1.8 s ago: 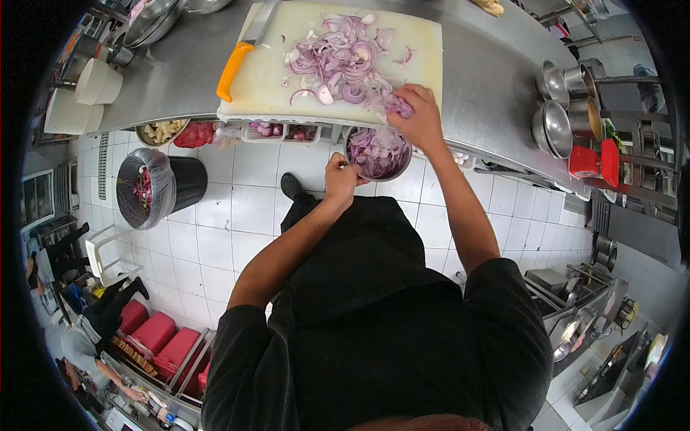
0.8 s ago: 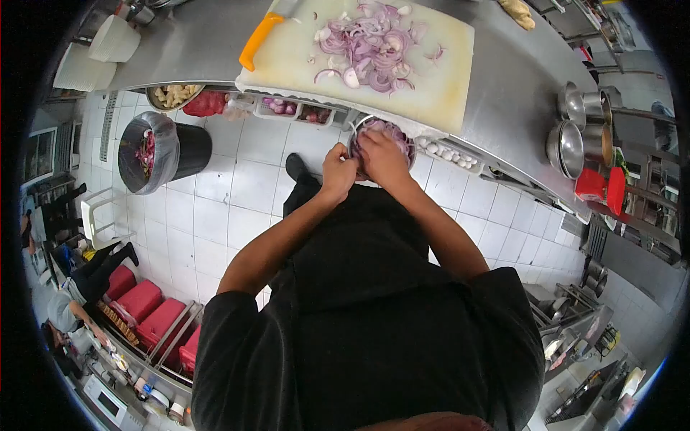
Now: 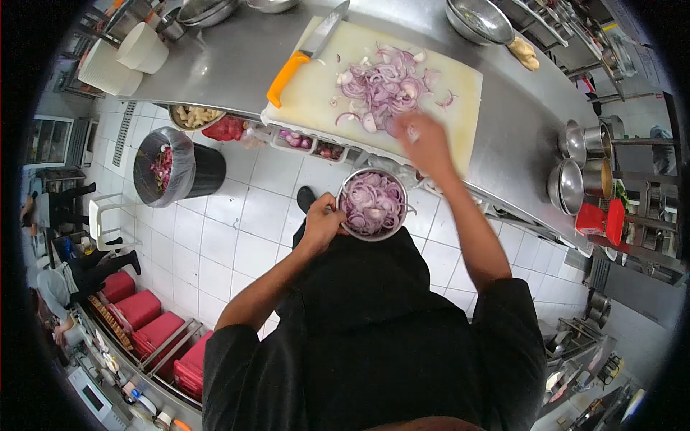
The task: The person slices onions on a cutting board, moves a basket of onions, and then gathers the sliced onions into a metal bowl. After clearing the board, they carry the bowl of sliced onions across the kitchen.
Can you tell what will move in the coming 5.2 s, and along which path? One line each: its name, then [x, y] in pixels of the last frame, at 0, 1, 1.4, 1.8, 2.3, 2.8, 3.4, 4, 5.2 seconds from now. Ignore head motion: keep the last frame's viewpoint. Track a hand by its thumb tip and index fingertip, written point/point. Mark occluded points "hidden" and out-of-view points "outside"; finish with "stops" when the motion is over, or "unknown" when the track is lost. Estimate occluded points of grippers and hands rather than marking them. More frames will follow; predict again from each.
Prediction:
metal bowl of sliced onions: [373, 204] [359, 151] [396, 110] [429, 118] [383, 130] [318, 178] [353, 162] [416, 117] [305, 181]
pile of sliced red onions: [385, 86] [385, 86] [423, 53] [403, 73] [403, 73] [377, 85] [380, 83] [417, 107] [384, 95]
left hand: [344, 215]/[336, 212] [318, 173]/[308, 169] [356, 119]/[345, 115] [392, 117]/[382, 109] [331, 147]/[325, 138] [284, 205]/[274, 201] [317, 183]/[307, 180] [386, 121]/[376, 116] [265, 210]/[257, 207]
right hand: [398, 130]/[398, 122] [414, 88]/[411, 78] [425, 80]/[418, 66] [416, 87]/[417, 72] [466, 84]/[470, 72] [365, 113]/[406, 73] [412, 79]/[416, 73] [427, 121]/[422, 92] [361, 88]/[361, 81]

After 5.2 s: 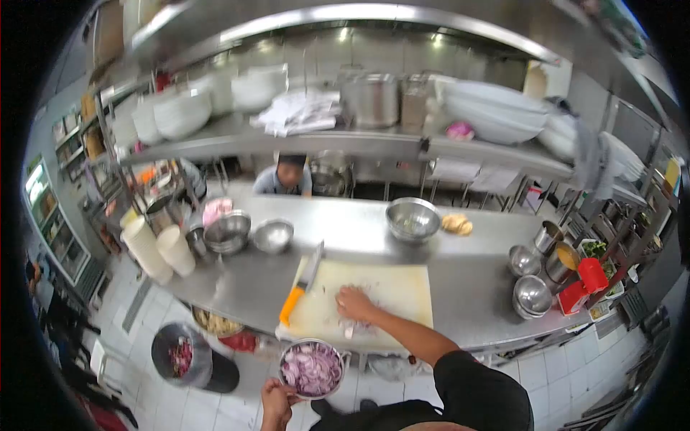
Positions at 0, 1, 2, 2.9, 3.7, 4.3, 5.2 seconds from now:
metal bowl of sliced onions: [312, 369] [315, 349] [341, 321] [339, 325] [336, 335] [305, 362] [286, 348]
pile of sliced red onions: [356, 309] [356, 299] [335, 311] hidden [360, 305] stops
left hand: [286, 387]/[280, 384] [289, 367]/[283, 364] [327, 329]/[321, 327] [321, 337]/[316, 336] [316, 347]/[308, 346] [286, 381]/[279, 379] [267, 368]/[261, 367]
right hand: [341, 307]/[340, 302] [350, 304]/[354, 288] [340, 314]/[338, 303] [343, 306]/[339, 301] [330, 315]/[322, 315] [326, 288]/[326, 284] [336, 295]/[337, 286]

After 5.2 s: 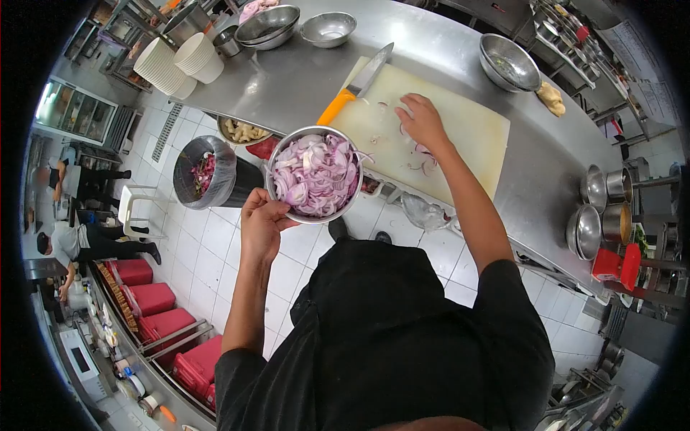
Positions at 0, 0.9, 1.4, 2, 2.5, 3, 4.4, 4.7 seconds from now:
metal bowl of sliced onions: [315, 175] [312, 173] [475, 157] [498, 165] [499, 162] [496, 161] [357, 228] [362, 228]
left hand: [282, 203]/[275, 200] [284, 200]/[273, 199] [442, 166]/[433, 160] [477, 170]/[471, 164] [487, 164]/[483, 131] [512, 158]/[504, 128] [331, 248]/[326, 242] [342, 245]/[336, 242]
right hand: [399, 111]/[403, 101] [384, 115]/[381, 111] [510, 158]/[515, 151] [529, 179]/[532, 168] [524, 177]/[526, 169] [522, 172]/[527, 170] [436, 142]/[437, 138] [411, 112]/[415, 104]

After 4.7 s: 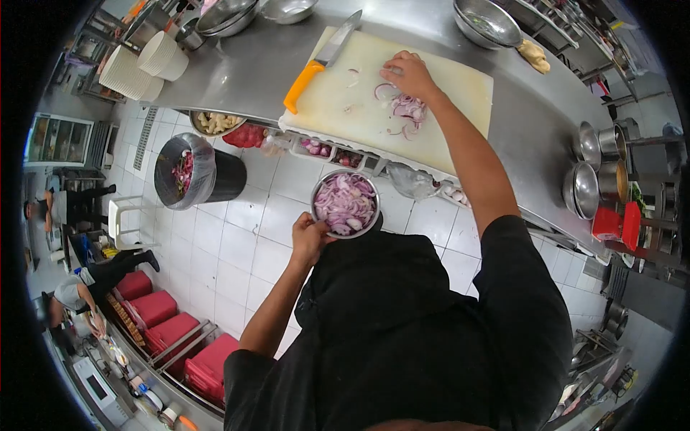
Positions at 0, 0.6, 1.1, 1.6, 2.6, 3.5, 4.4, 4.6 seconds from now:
metal bowl of sliced onions: [345, 204] [379, 189] [387, 182] [383, 184] [359, 176] [345, 179] [368, 219] [377, 242]
pile of sliced red onions: [405, 108] [405, 114] [403, 118] [386, 171] [357, 174] [345, 179] [375, 223] [381, 253]
left hand: [326, 225]/[319, 222] [362, 207]/[356, 204] [370, 198]/[362, 196] [370, 197]/[362, 197] [346, 195]/[340, 192] [326, 200]/[324, 194] [384, 215]/[379, 174] [406, 257]/[418, 224]
right hand: [385, 75]/[388, 68] [395, 116]/[399, 110] [393, 120]/[398, 117] [382, 164]/[383, 159] [348, 137]/[351, 136] [371, 171]/[376, 161] [387, 238]/[398, 241] [392, 262]/[402, 267]

